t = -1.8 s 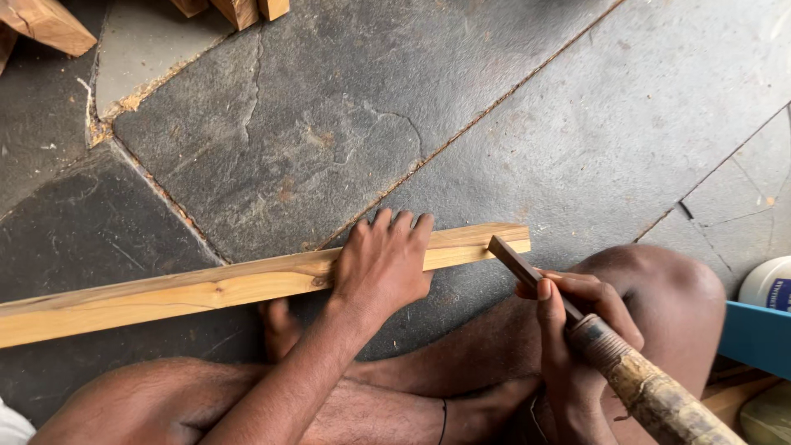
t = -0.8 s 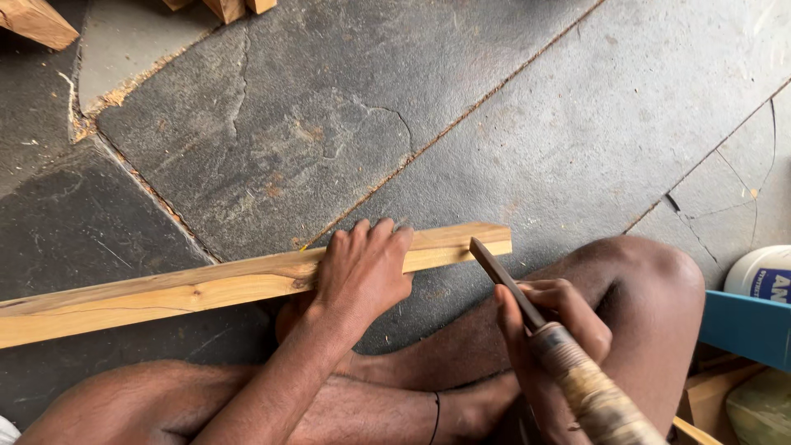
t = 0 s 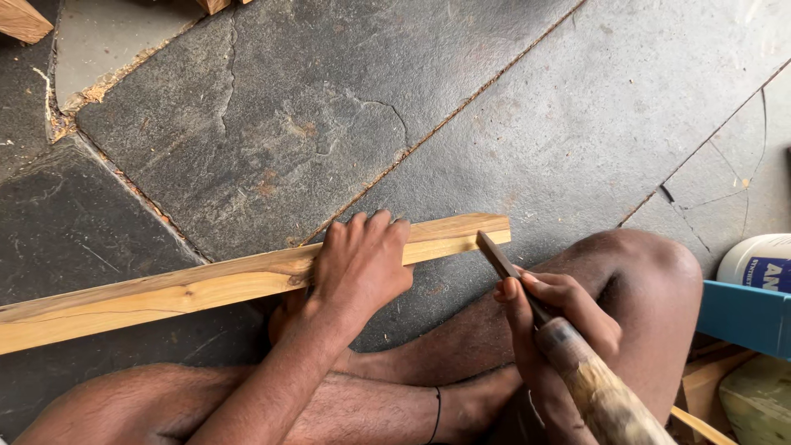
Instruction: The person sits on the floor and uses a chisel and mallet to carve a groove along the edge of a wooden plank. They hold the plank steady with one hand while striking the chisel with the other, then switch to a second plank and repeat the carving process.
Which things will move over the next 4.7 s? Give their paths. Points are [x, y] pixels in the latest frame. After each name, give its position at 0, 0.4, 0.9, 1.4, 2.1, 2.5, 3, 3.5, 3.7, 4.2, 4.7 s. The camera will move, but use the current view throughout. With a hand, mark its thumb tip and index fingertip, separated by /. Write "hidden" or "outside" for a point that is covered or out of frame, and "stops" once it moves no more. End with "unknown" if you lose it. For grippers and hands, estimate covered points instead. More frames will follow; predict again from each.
wooden-handled chisel: [565, 346] [561, 343] [593, 352] [597, 359] [595, 341] [588, 344] [593, 360] [567, 341] [605, 366] [574, 333] [563, 331]
left hand: [392, 260]/[389, 242] [392, 260]/[393, 238] [396, 259]/[392, 240] [396, 256]/[392, 236] [397, 252]/[390, 232] [399, 248]/[392, 235] [398, 254]/[390, 233] [400, 248]/[396, 224] [398, 249]/[389, 234] [398, 251]/[394, 226] [399, 252]/[395, 227]
right hand: [514, 284]/[523, 284] [516, 265]/[530, 272] [548, 282]/[562, 280] [546, 278]/[558, 273] [544, 259]/[560, 249] [540, 276]/[555, 266] [560, 285]/[573, 274] [525, 273]/[536, 272] [570, 283]/[581, 277] [520, 271]/[531, 265] [512, 259]/[525, 259]

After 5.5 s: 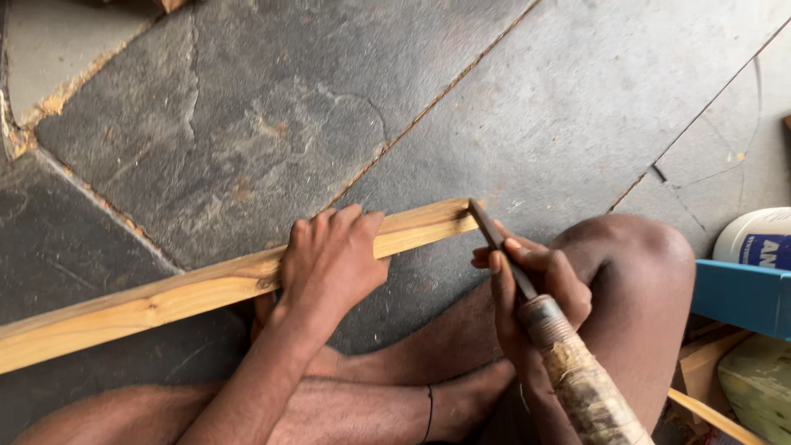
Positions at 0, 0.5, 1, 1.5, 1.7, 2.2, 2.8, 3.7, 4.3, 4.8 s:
wooden-handled chisel: [548, 325] [572, 338] [597, 377] [555, 326] [606, 369] [552, 314] [566, 311] [572, 324] [588, 336] [590, 356]
right hand: [508, 254]/[520, 246] [535, 273]/[548, 255] [550, 270]/[562, 246] [510, 257]/[520, 256] [554, 264]/[561, 252] [517, 253]/[531, 251] [520, 242]/[534, 238] [534, 244]/[550, 235] [548, 261]/[563, 250] [549, 257]/[564, 252]

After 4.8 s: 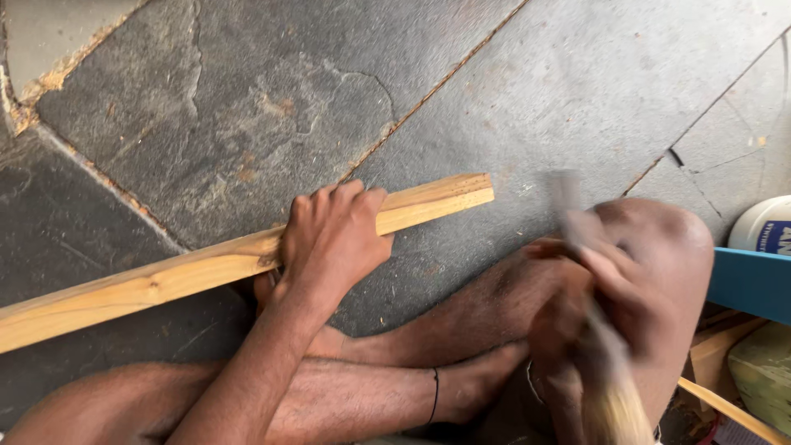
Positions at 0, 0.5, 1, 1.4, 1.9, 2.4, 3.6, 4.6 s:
long light wooden plank: [231, 261] [230, 262] [232, 263] [233, 263] [222, 270] [247, 262] [251, 257] [251, 255]
wooden-handled chisel: [601, 352] [575, 307] [590, 314] [594, 302] [647, 320] [567, 370] [606, 369] [545, 295]
left hand: [377, 226]/[371, 203] [380, 227]/[368, 210] [378, 227]/[372, 204] [385, 231]/[374, 202] [368, 250]/[350, 196] [383, 238]/[366, 202] [374, 228]/[365, 205] [378, 231]/[362, 208]
right hand: [559, 248]/[576, 243] [522, 241]/[536, 235] [548, 237]/[562, 231] [546, 227]/[560, 220] [580, 255]/[591, 249] [525, 282]/[544, 283] [539, 251]/[556, 255] [504, 236]/[518, 239]

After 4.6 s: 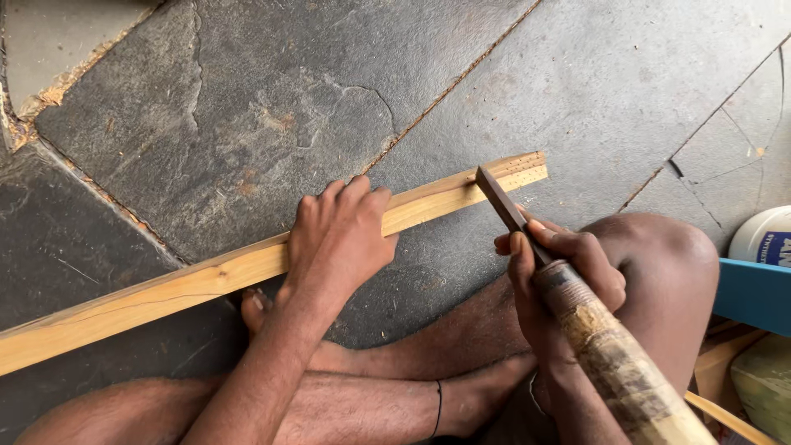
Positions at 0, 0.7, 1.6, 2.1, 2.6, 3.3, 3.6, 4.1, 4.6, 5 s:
wooden-handled chisel: [567, 293] [569, 307] [575, 290] [623, 328] [581, 295] [644, 359] [625, 322] [631, 333] [582, 283] [582, 271]
right hand: [525, 236]/[539, 238] [537, 243]/[551, 247] [542, 236]/[555, 239] [577, 238]/[589, 241] [542, 230]/[555, 233] [527, 233]/[539, 236] [573, 242]/[585, 245] [575, 236]/[589, 241] [538, 224]/[551, 227] [545, 216]/[556, 218]

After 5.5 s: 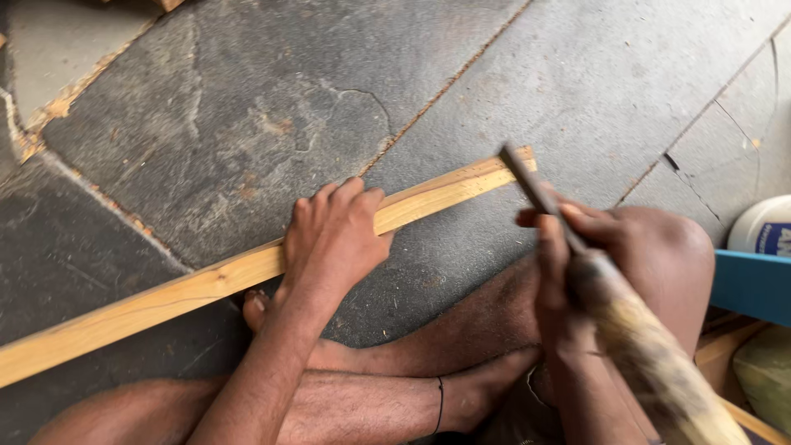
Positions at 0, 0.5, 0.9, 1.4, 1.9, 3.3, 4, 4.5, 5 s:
long light wooden plank: [262, 263] [248, 280] [312, 286] [289, 277] [310, 267] [325, 267] stops
wooden-handled chisel: [597, 283] [661, 284] [649, 333] [641, 332] [572, 387] [535, 302] [539, 311] [545, 308] [581, 346]
left hand: [389, 236]/[372, 208] [390, 240]/[376, 221] [365, 265]/[357, 240] [349, 269]/[341, 237] [346, 268]/[344, 238] [382, 268]/[387, 235] stops
right hand: [542, 213]/[560, 212] [595, 218]/[615, 218] [589, 264]/[608, 253] [587, 261]/[610, 255] [526, 297]/[535, 287] [500, 247]/[507, 251] [499, 255]/[509, 251] [506, 258]/[518, 256] [504, 259]/[516, 253]

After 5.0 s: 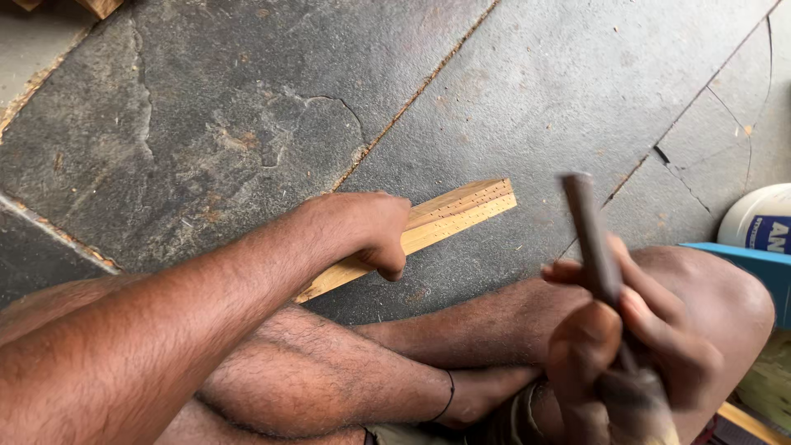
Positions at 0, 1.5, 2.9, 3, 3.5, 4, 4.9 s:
long light wooden plank: [326, 282] [326, 279] [325, 275] [322, 279] [268, 283] [289, 260] [325, 292]
wooden-handled chisel: [632, 386] [606, 354] [579, 337] [602, 349] [643, 409] [637, 397] [632, 329]
left hand: [387, 280]/[385, 239] [387, 281]/[384, 236] [386, 276]/[386, 232] [388, 270]/[390, 228] [425, 248]/[434, 225] [433, 238]/[438, 210] [410, 262]/[423, 204]
right hand: [532, 280]/[546, 272] [536, 269]/[552, 266] [528, 273]/[542, 260] [552, 275]/[570, 266] [593, 332]/[622, 334] [583, 318]/[608, 313] [595, 261]/[605, 262]

